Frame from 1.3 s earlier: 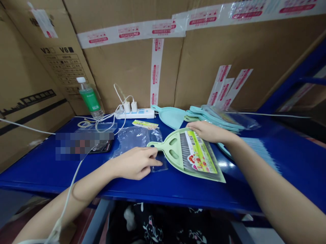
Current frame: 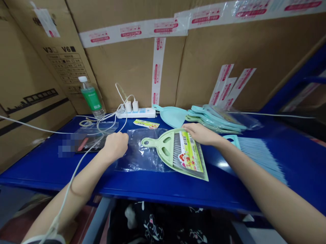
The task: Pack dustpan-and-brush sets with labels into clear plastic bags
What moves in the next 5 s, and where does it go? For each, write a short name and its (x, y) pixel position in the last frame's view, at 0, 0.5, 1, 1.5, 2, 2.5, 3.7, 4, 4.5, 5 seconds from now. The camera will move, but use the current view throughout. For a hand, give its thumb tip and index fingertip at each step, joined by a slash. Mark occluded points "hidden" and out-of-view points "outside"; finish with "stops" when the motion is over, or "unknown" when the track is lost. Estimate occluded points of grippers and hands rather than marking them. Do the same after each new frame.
green dustpan-and-brush set with label: (179, 152) (175, 156) (173, 156) (170, 153) (163, 147) (159, 146) (153, 145) stops
clear plastic bag: (141, 153) (146, 153) (147, 153) (149, 152) (151, 148) (153, 147) (159, 150) stops
left hand: (121, 140)/(122, 143) (137, 143)/(135, 148) (138, 141)/(137, 144) (137, 143)/(135, 148) (130, 141)/(129, 147) (126, 137)/(126, 143) (122, 132)/(121, 134) stops
right hand: (184, 129)/(186, 136) (180, 131)/(177, 136) (177, 133)/(173, 134) (174, 130)/(171, 133) (175, 135)/(170, 127) (172, 136)/(171, 127) (175, 137)/(173, 137) (171, 140)/(164, 139) (164, 145)/(160, 138) (172, 137)/(166, 133)

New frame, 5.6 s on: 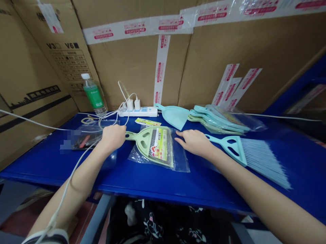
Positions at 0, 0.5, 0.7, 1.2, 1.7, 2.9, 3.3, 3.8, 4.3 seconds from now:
green dustpan-and-brush set with label: (154, 144) (156, 145) (156, 145) (155, 145) (154, 148) (158, 147) (160, 145) (164, 146) (164, 145)
clear plastic bag: (161, 149) (162, 150) (162, 150) (161, 151) (158, 154) (162, 157) (164, 155) (166, 154) (166, 153)
left hand: (120, 133)/(121, 134) (134, 140)/(139, 140) (135, 141)/(138, 140) (133, 140)/(139, 139) (129, 136)/(139, 137) (157, 157)/(163, 151) (156, 170)/(166, 165) (148, 163)/(163, 169) (146, 158)/(160, 167)
right hand: (176, 138)/(175, 136) (177, 138)/(176, 136) (176, 138)/(176, 136) (180, 133)/(178, 131) (179, 136)/(177, 135) (175, 141)/(180, 143) (181, 145)/(187, 146) (180, 151)/(184, 150) (184, 159)/(175, 128)

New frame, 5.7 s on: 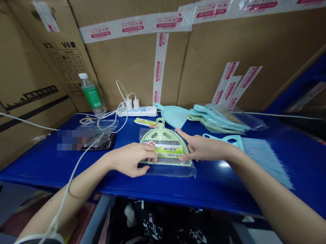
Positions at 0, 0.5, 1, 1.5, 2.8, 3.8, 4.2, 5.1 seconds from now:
left hand: (147, 167)/(154, 168) (144, 169)/(151, 169) (147, 155)/(146, 162) (147, 152)/(147, 158) (146, 150)/(154, 153) (147, 151)/(160, 154) (153, 152)/(162, 153) (139, 148)/(151, 155)
right hand: (178, 160)/(175, 129) (180, 163)/(173, 131) (182, 164)/(173, 130) (180, 162)/(165, 141) (177, 155)/(176, 154) (186, 150)/(187, 152) (166, 152)/(166, 149) (182, 151)/(185, 147)

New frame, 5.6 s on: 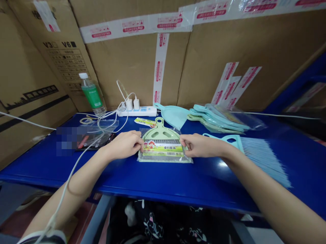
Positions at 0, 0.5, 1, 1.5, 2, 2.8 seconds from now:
left hand: (136, 145)/(141, 154) (142, 149)/(140, 153) (140, 149)/(141, 152) (143, 149)/(141, 153) (145, 158)/(150, 160) (153, 158)/(153, 153)
right hand: (188, 153)/(186, 148) (188, 155)/(186, 150) (190, 156)/(186, 150) (190, 151)/(188, 149) (188, 138)/(186, 141) (180, 131)/(177, 126)

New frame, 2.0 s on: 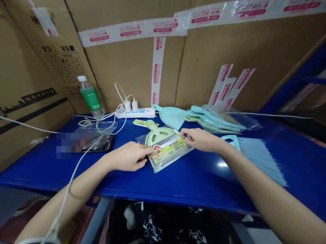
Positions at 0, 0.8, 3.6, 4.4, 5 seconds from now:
green dustpan-and-brush set with label: (165, 144) (163, 145) (218, 112) (216, 108) (215, 108)
clear plastic bag: (166, 147) (164, 147) (225, 113) (226, 108) (224, 107)
left hand: (144, 159)/(149, 162) (151, 160)/(151, 155) (152, 152)/(152, 153) (152, 153)/(151, 155) (150, 151)/(149, 153)
right hand: (186, 139)/(184, 142) (178, 132)/(175, 127) (223, 117)/(216, 116) (208, 120)/(205, 107) (203, 118)/(203, 108)

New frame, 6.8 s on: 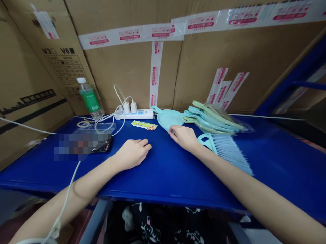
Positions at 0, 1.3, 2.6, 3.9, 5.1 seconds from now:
light blue dustpan: (170, 119) (164, 145) (172, 160) stops
light blue hand brush: (219, 146) (219, 146) (179, 145) (174, 151) (173, 150)
left hand: (146, 151)/(146, 151) (147, 151)/(146, 153) (145, 141)/(143, 145) (152, 144)/(149, 151) (153, 146)/(147, 154)
right hand: (170, 133)/(170, 136) (180, 149)/(181, 147) (157, 145)/(152, 141) (155, 156)/(144, 143) unknown

